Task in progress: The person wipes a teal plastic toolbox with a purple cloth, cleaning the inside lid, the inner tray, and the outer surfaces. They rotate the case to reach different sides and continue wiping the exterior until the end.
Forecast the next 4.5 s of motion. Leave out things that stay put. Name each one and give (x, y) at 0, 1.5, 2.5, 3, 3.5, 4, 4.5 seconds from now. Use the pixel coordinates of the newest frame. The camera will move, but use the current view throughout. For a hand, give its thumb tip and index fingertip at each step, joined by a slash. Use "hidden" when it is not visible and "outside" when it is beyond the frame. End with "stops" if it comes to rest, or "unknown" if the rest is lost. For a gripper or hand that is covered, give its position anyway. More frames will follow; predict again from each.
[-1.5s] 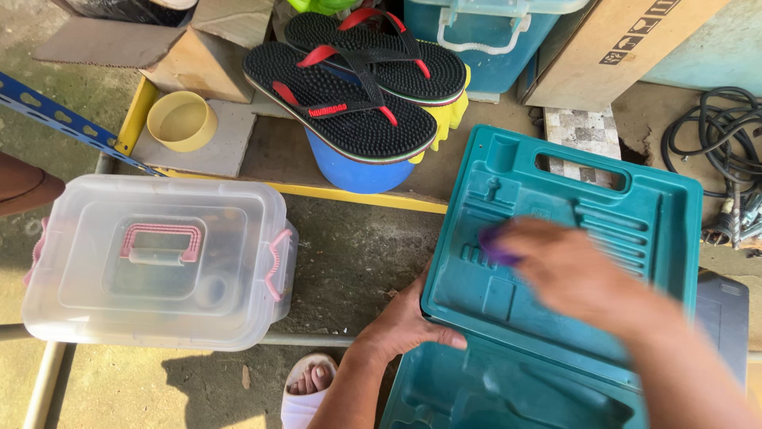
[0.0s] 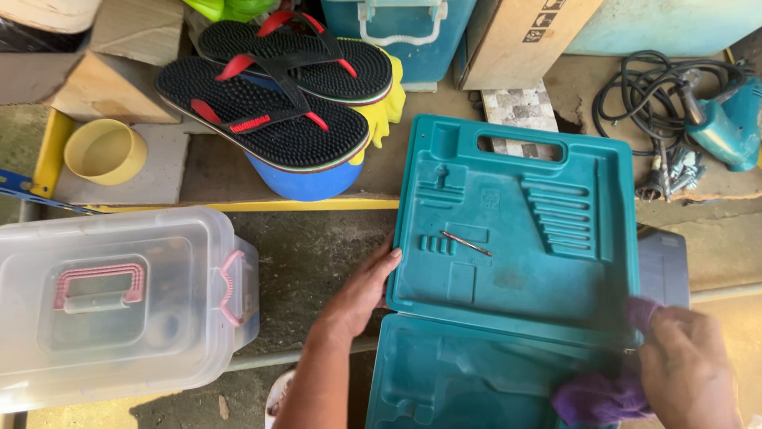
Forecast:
teal plastic toolbox: (510, 280) (516, 269) (512, 269) (515, 275) (572, 257) stops
purple cloth: (601, 391) (545, 355) (518, 315) (565, 354) (489, 326) (478, 326) (617, 265)
left hand: (399, 249)/(398, 227) (395, 239)/(393, 231) (385, 239)/(394, 239) (391, 238)/(392, 239) (481, 274)/(482, 272) (472, 271)/(461, 274) (444, 225)/(431, 189)
right hand: (645, 337)/(640, 314) (473, 301)/(459, 289) (410, 302)/(404, 285) (529, 324)/(533, 306) (508, 267)/(483, 275) (475, 246)/(483, 230) (714, 204)/(713, 201)

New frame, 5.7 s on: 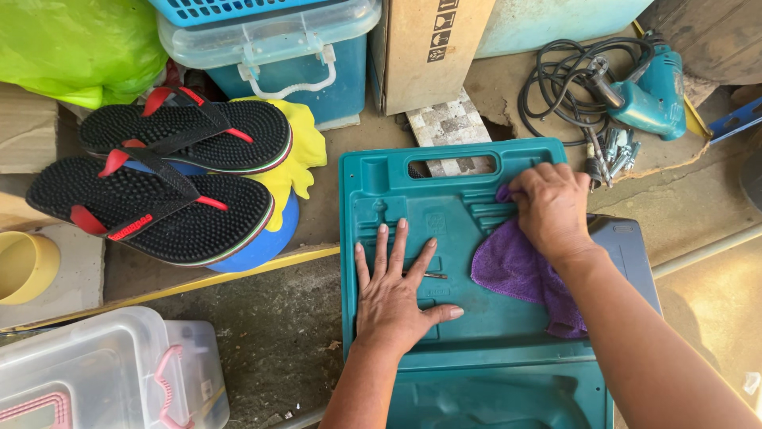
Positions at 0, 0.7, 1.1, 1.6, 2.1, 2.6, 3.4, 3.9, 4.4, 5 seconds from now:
teal plastic toolbox: (476, 292) (473, 286) (478, 293) (483, 296) (478, 288) (478, 285) (472, 288) (475, 287) (473, 283) (488, 282)
purple cloth: (522, 268) (523, 269) (516, 266) (525, 270) (513, 268) (504, 265) (541, 268) (512, 270) (509, 270) (549, 271)
right hand: (514, 193)/(513, 186) (531, 209)/(523, 195) (523, 214)/(506, 199) (549, 218)/(532, 206) (517, 217)/(497, 208) (500, 229)/(480, 213) (576, 240)/(542, 219) (500, 226)/(496, 221) (496, 246)/(480, 234) (595, 229)/(584, 214)

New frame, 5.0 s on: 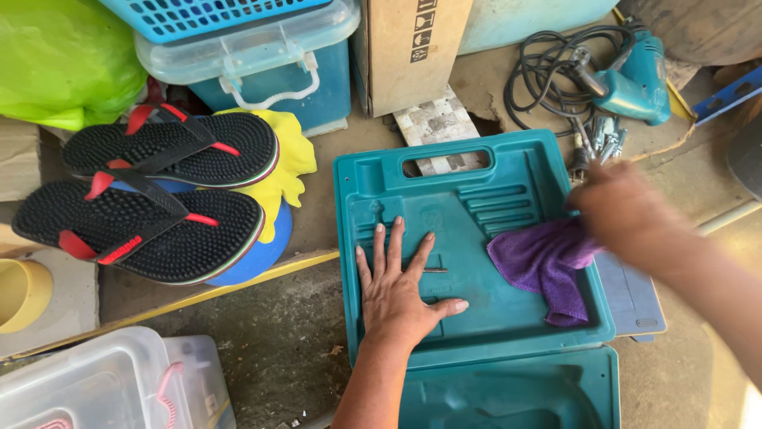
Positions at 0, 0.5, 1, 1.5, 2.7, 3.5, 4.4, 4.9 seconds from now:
teal plastic toolbox: (479, 286) (445, 417) (445, 417) (445, 417) (454, 344) (497, 340) (543, 357) (541, 349)
purple cloth: (544, 262) (603, 291) (524, 300) (348, 235) (516, 330) (575, 334) (646, 339) (666, 326)
small metal drill bit: (433, 271) (425, 271) (417, 272) (409, 273) hidden hidden hidden hidden
left hand: (467, 310)/(431, 232) (466, 288)/(436, 234) (593, 236)/(594, 231) (372, 163)/(380, 161) (359, 229)/(372, 248) (393, 331)/(382, 302) (420, 337)/(409, 332) (417, 339)/(408, 332)
right hand: (587, 218)/(575, 203) (671, 245)/(667, 240) (536, 219)/(530, 188) (433, 276)/(435, 263) (542, 322)/(529, 292) (604, 306)/(611, 309) (689, 325)/(692, 320) (719, 312)/(720, 310)

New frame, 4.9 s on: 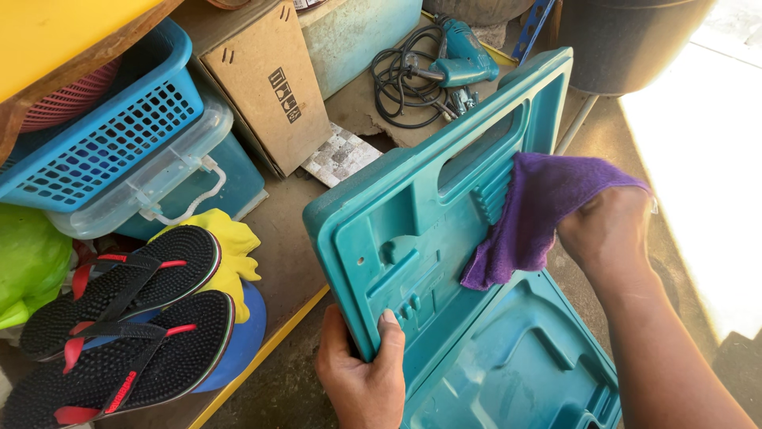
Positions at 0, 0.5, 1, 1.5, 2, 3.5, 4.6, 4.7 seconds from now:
purple cloth: (538, 212) (569, 191) (590, 157) (590, 156) (556, 194) (608, 135) (592, 117) (574, 117)
left hand: (387, 316)/(379, 316) (384, 314)/(362, 286) (391, 314)/(367, 290) (396, 313)/(372, 286) (397, 312)/(372, 286) (373, 321)/(347, 279) stops
right hand: (557, 185)/(557, 184) (590, 166)/(591, 152) (625, 127)/(610, 124) (616, 131)/(612, 126) (575, 168)/(566, 151) (652, 91)/(637, 79) (596, 93)/(579, 82) (589, 105)/(571, 99)

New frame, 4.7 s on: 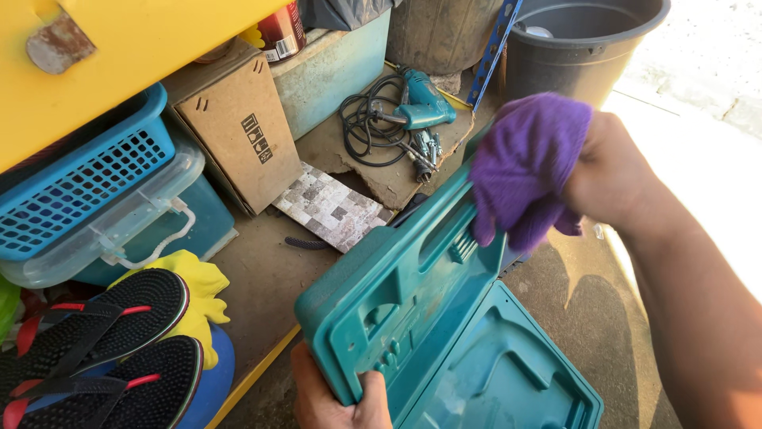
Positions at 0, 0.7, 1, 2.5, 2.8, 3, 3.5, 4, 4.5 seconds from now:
teal plastic toolbox: (435, 300) (441, 332) (445, 338) (407, 306) (401, 300) (398, 305) (412, 312) (423, 312) (434, 318)
purple cloth: (527, 164) (496, 226) (460, 248) (480, 284) (483, 286) (487, 283) (546, 190) (560, 173) (576, 157)
left hand: (359, 355)/(330, 321) (365, 356)/(336, 313) (365, 338)/(338, 299) (310, 317)/(286, 274) (300, 313)/(282, 277) (294, 313)/(269, 270) (234, 293)/(259, 290) (248, 304)/(260, 308) (287, 326)/(283, 327)
right hand: (539, 154)/(523, 148) (497, 207)/(484, 199) (469, 257)/(456, 232) (498, 244)/(486, 238) (512, 247)/(494, 240) (518, 247)/(500, 239) (548, 153)/(547, 140) (544, 148)/(537, 145) (562, 151)/(552, 153)

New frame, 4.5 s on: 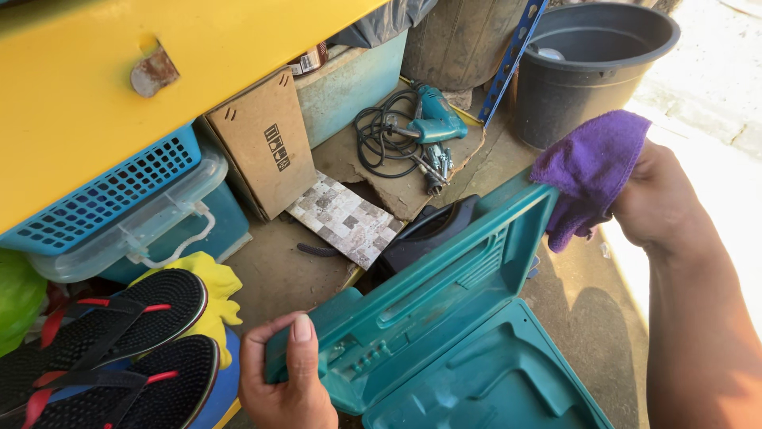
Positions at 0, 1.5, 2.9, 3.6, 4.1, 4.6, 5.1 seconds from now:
teal plastic toolbox: (446, 322) (412, 338) (423, 333) (424, 333) (397, 345) (414, 347) (412, 329)
purple cloth: (589, 173) (455, 290) (361, 325) (366, 404) (373, 252) (254, 282) (364, 339)
left hand: (305, 323)/(299, 324) (270, 311)/(309, 299) (239, 294)/(305, 251) (243, 290)/(310, 253) (241, 292)/(307, 246) (275, 281)/(315, 253) (270, 276)/(315, 248)
right hand: (576, 167)/(566, 168) (433, 305)/(426, 282) (356, 351)/(337, 329) (381, 318)/(367, 318) (373, 264)/(371, 255) (316, 299)/(293, 292) (351, 384)/(354, 369)

